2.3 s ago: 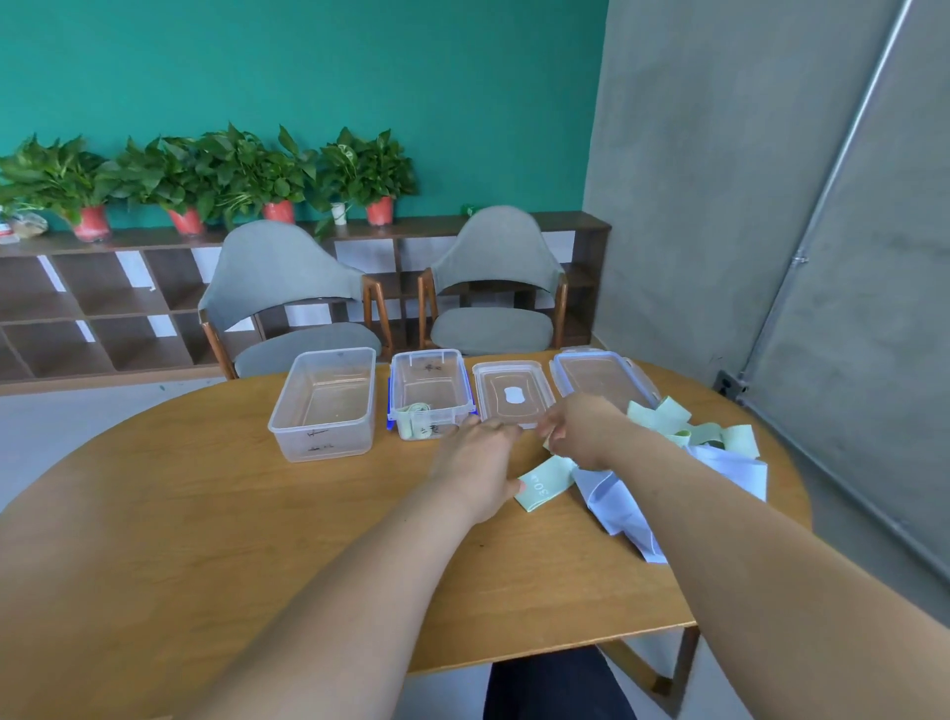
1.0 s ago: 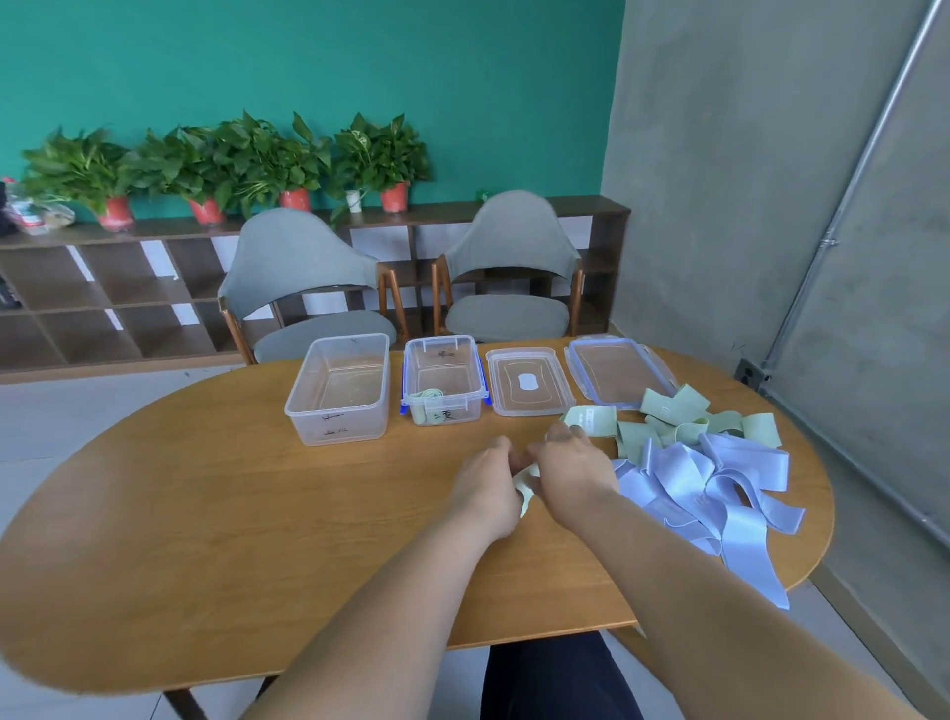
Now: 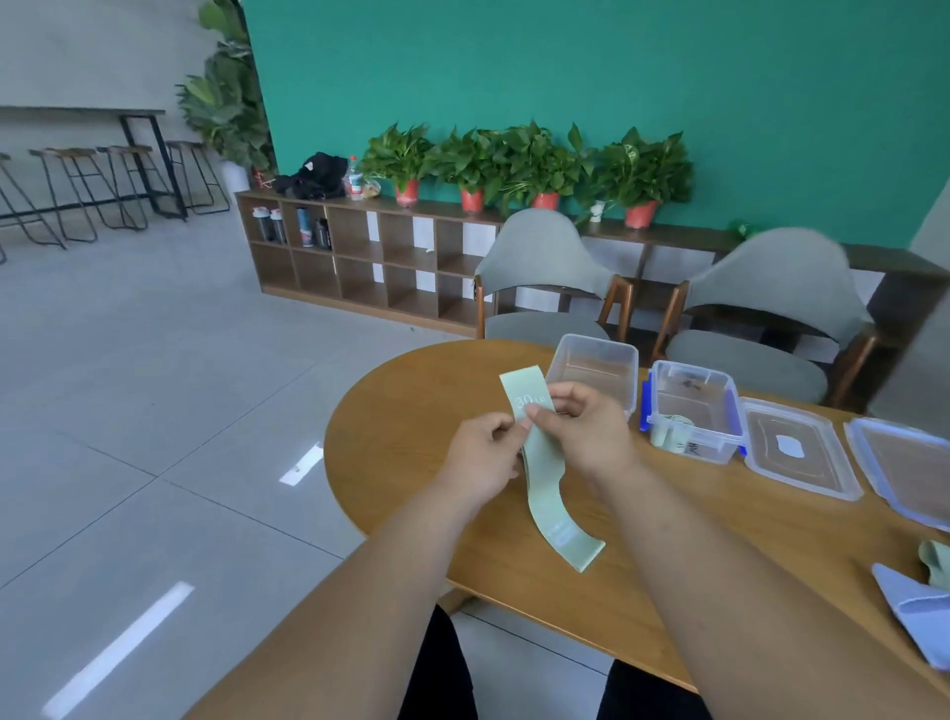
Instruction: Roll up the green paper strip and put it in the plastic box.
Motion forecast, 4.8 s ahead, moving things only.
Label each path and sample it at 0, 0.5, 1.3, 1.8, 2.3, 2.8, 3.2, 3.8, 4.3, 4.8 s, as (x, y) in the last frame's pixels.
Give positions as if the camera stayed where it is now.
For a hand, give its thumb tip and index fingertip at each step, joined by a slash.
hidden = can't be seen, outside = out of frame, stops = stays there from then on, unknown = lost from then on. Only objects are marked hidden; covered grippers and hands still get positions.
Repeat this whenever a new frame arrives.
green paper strip: (543, 468) (489, 461) (507, 468) stops
left hand: (527, 420)/(528, 439) (464, 411)/(451, 400) (485, 439)/(476, 419) (489, 476)/(489, 447) (498, 521)/(502, 486) (502, 540)/(511, 525) (504, 528)/(507, 519) (505, 528)/(507, 517) (504, 523)/(509, 508) (504, 517)/(505, 514)
right hand: (530, 409)/(538, 396) (516, 393)/(528, 382) (521, 444)/(522, 423) (533, 476)/(525, 454) (543, 524)/(528, 495) (525, 537)/(519, 528) (526, 523)/(527, 519) (529, 534)/(530, 516) (528, 526)/(530, 519) (529, 523)/(530, 512)

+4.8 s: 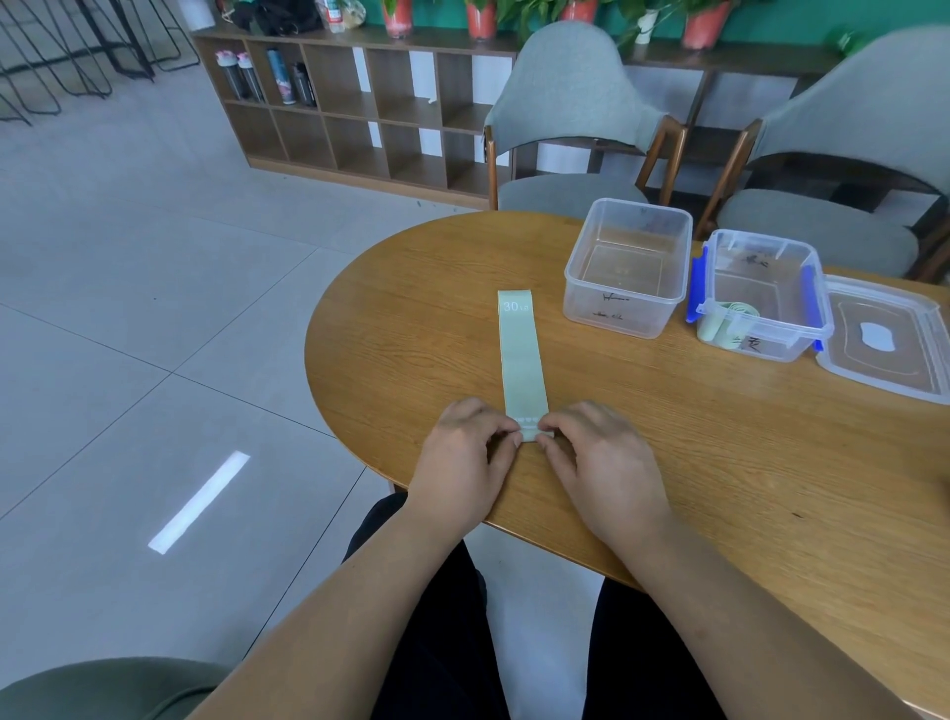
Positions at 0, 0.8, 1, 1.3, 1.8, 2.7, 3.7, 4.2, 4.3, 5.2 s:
left hand: (515, 434)/(517, 430) (514, 435)/(515, 422) (514, 434)/(513, 425) (510, 433)/(513, 420) (512, 421)/(514, 412) (508, 427)/(511, 406) (509, 407)/(511, 396) (511, 414)/(510, 409) (510, 409)/(511, 407) (511, 396)/(511, 393)
right hand: (545, 440)/(547, 427) (550, 438)/(550, 419) (549, 435)/(550, 425) (550, 435)/(547, 417) (550, 418)/(546, 410) (549, 429)/(544, 410) (545, 406)/(546, 399) (550, 418)/(545, 404) (551, 410)/(545, 401) (546, 394)/(546, 389)

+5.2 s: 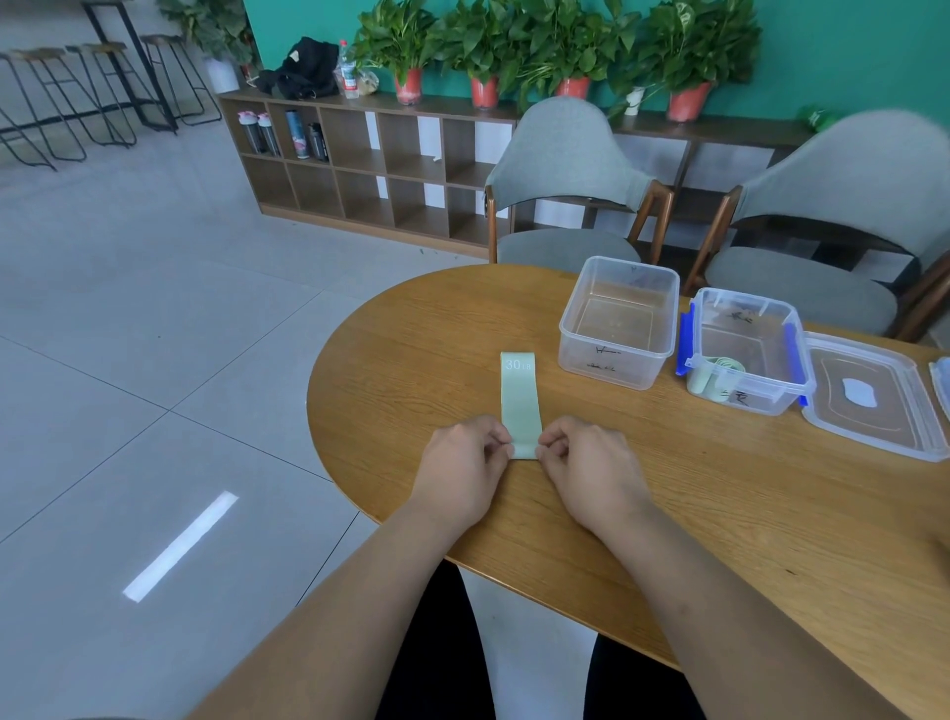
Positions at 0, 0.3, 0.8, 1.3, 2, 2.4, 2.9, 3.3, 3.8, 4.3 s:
green paper strip: (521, 408) (519, 406) (519, 401) (520, 396) (519, 390) (520, 387) (518, 384) (524, 402) (526, 423) (525, 416)
left hand: (508, 445)/(507, 442) (504, 444)/(508, 430) (503, 441)/(507, 425) (502, 420)/(507, 413) (501, 411)/(505, 400) (503, 414)/(506, 400) (497, 408)/(504, 390) (504, 424)/(508, 403) (513, 449)/(512, 430) (515, 431)/(512, 418)
right hand: (542, 444)/(542, 439) (548, 442)/(539, 429) (550, 428)/(542, 421) (543, 424)/(538, 413) (545, 416)/(537, 399) (543, 401)/(536, 395) (542, 403)/(536, 389) (549, 419)/(540, 405) (555, 439)/(547, 424) (547, 433)/(543, 417)

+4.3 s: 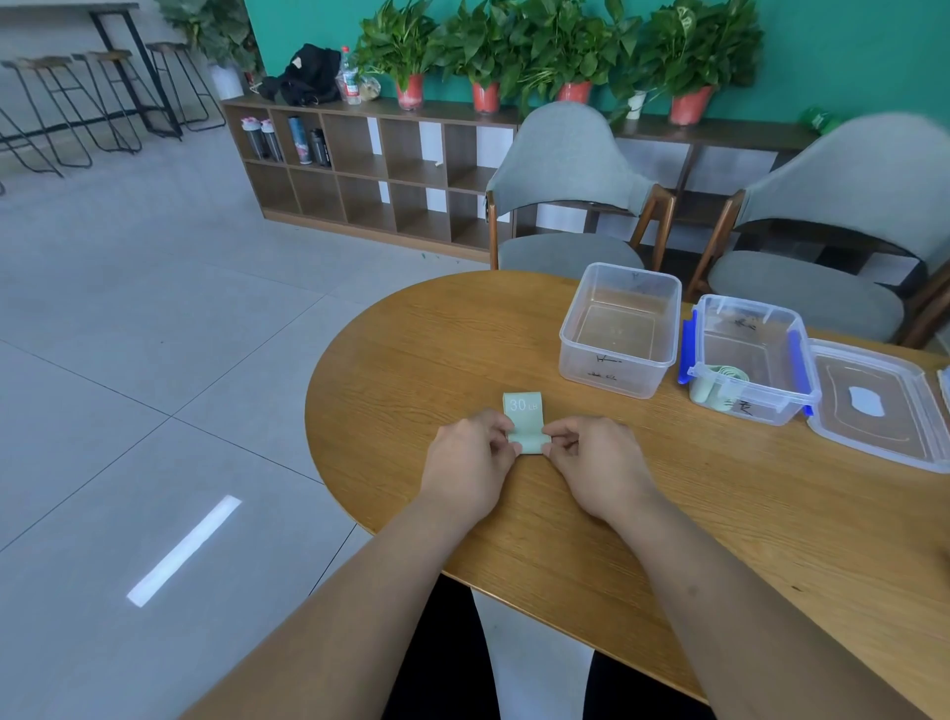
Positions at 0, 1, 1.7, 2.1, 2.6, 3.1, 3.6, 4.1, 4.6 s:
green paper strip: (524, 426) (521, 414) (524, 420) (525, 416) (529, 403) (539, 409) (601, 415) (698, 426) (791, 358)
left hand: (515, 442)/(512, 429) (508, 430)/(509, 412) (502, 435)/(504, 413) (505, 420)/(512, 406) (507, 398)/(521, 389) (523, 405)/(529, 388) (584, 411)/(592, 387) (687, 428)/(685, 405) (753, 375)/(754, 342)
right hand: (547, 444)/(543, 427) (545, 416)/(540, 410) (544, 427)/(544, 417) (544, 406)/(544, 406) (541, 406)/(540, 389) (548, 395)/(558, 423) (615, 421)/(597, 391) (706, 427)/(690, 397) (804, 353)/(793, 334)

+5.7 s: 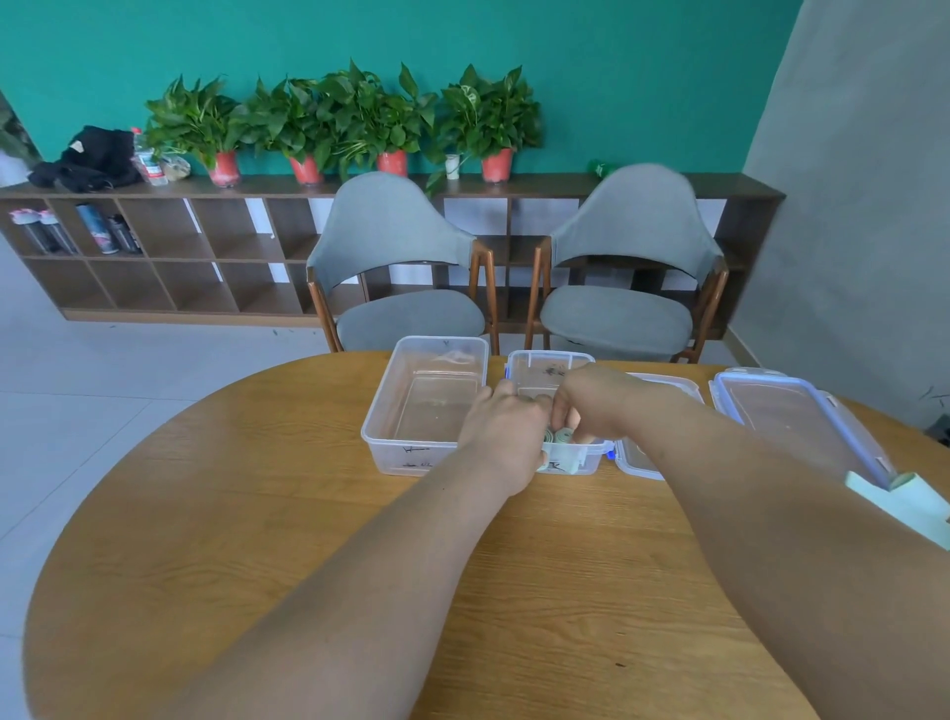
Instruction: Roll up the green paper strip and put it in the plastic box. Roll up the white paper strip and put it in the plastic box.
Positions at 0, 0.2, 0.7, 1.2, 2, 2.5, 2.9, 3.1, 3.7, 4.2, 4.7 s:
bluish-white paper strip: hidden hidden hidden hidden hidden hidden (851, 672) (851, 672) (842, 664) (827, 609) (813, 543)
left hand: (542, 446)/(541, 413) (541, 446)/(539, 413) (542, 448)/(539, 412) (541, 446)/(540, 407) (569, 476)/(560, 425) (700, 598)/(684, 518) (802, 674)/(778, 592) (820, 659)/(802, 602) (782, 635)/(794, 626) (768, 519)/(810, 516) (759, 441)/(806, 419)
right hand: (581, 440)/(560, 429) (585, 441)/(560, 434) (582, 434)/(560, 433) (586, 421)/(561, 426) (622, 437)/(581, 411) (764, 549)/(705, 518) (907, 634)/(824, 579) outside/(879, 609) (837, 637)/(825, 599) (835, 579)/(824, 544) (754, 544)/(780, 473)

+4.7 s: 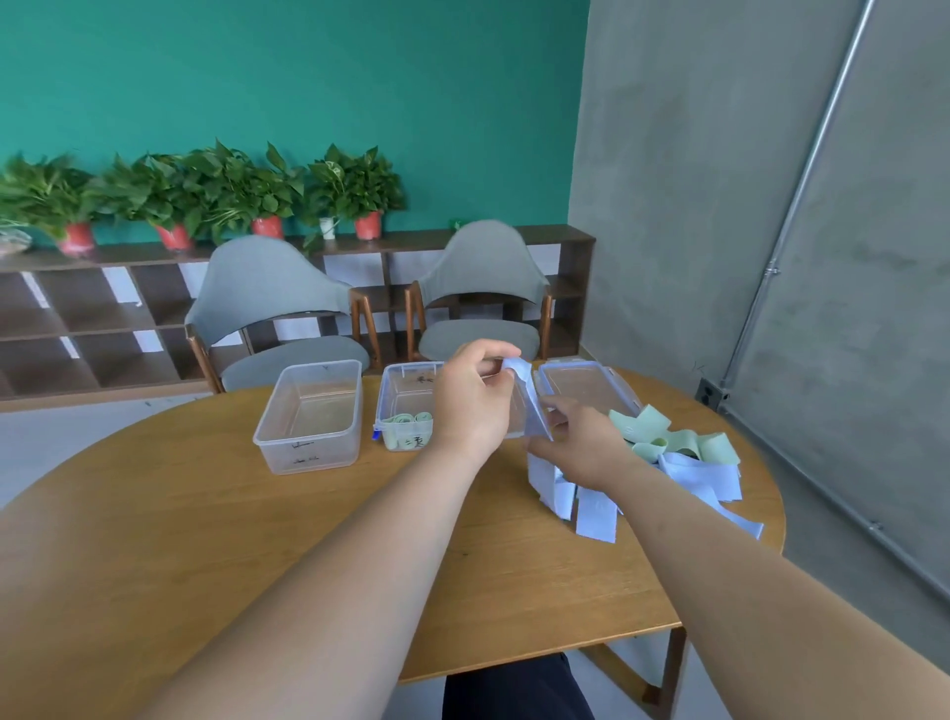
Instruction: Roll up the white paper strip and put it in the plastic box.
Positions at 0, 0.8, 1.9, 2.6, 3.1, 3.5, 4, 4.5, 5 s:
bluish-white paper strip: (537, 423) (372, 468) (151, 495) (175, 494) (208, 502) (192, 519) (215, 540) (209, 544) (205, 545)
left hand: (502, 371)/(516, 352) (332, 383)/(335, 358) (117, 418)/(151, 435) (141, 449)/(152, 429) (169, 528)/(160, 513) (182, 550)/(182, 529) (193, 593)/(196, 547) (205, 614)/(207, 585) (215, 628)/(214, 609)
right hand: (521, 440)/(538, 400) (353, 387)/(360, 408) (176, 443)/(161, 412) (181, 430)/(171, 422) (237, 500)/(234, 500) (238, 527)/(240, 503) (254, 567)/(248, 534) (248, 596)/(248, 571) (248, 607)/(246, 601)

